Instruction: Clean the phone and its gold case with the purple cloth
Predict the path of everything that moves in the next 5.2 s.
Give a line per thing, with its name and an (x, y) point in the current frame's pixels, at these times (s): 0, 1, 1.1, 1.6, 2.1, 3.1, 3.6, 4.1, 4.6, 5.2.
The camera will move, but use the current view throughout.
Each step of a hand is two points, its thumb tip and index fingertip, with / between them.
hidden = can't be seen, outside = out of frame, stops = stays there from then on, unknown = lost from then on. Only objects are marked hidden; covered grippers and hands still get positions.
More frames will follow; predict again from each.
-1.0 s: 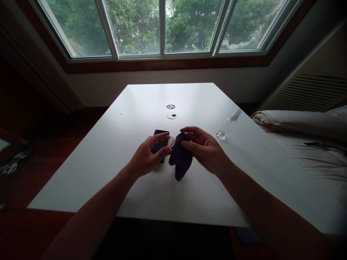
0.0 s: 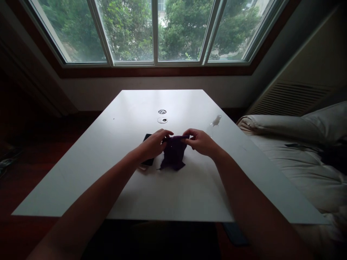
purple cloth: (174, 152) (169, 166) (168, 163) (170, 145) (168, 142) (175, 159) (170, 154) (163, 156) (180, 141) (181, 140)
left hand: (166, 142)/(173, 135) (165, 158)/(165, 157) (166, 155)/(165, 154) (161, 140)/(162, 141) (161, 139)/(161, 140) (171, 167)/(173, 165) (169, 166)/(171, 164) (152, 146)/(148, 143) (155, 154)/(146, 145) (153, 150)/(148, 138)
right hand: (181, 140)/(182, 139) (177, 160)/(180, 157) (177, 156)/(178, 152) (181, 139)/(184, 139) (179, 140)/(180, 138) (182, 162)/(185, 159) (171, 145)/(171, 143) (165, 158)/(168, 150) (179, 138)/(184, 132) (159, 149)/(159, 153)

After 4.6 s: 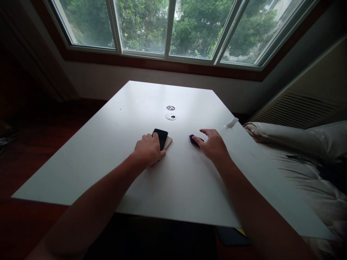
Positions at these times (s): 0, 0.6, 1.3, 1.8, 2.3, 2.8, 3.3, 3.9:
black smartphone: (159, 140) (163, 137) (192, 131) (188, 134) (179, 143) (170, 141) (169, 133) (175, 126)
gold phone case: (165, 144) (165, 144) (159, 144) (163, 133) (168, 140) (167, 138) (169, 135) (175, 128)
left hand: (166, 151)/(157, 140) (165, 147)/(160, 134) (165, 147)/(158, 138) (169, 131)/(164, 126) (167, 127)/(177, 131) (165, 130)/(173, 134) (165, 127)/(169, 129) (180, 141)/(176, 131)
right hand: (193, 137)/(198, 131) (173, 147)/(171, 151) (193, 131)/(190, 133) (192, 132)/(187, 131) (182, 137)/(178, 134) (175, 158)/(171, 138) (176, 147)/(174, 139) (181, 142)/(181, 144)

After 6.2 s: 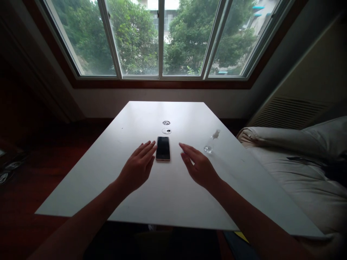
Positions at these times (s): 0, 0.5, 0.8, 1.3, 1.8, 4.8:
left hand: (154, 159)/(161, 146) (159, 178)/(162, 164) (159, 179)/(162, 165) unknown
right hand: (183, 155)/(179, 144) (161, 181)/(158, 165) unknown

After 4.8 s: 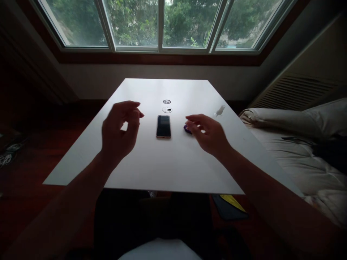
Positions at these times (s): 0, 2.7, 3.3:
right hand: (193, 126)/(190, 120) (186, 139)/(183, 137) (186, 139)/(184, 136)

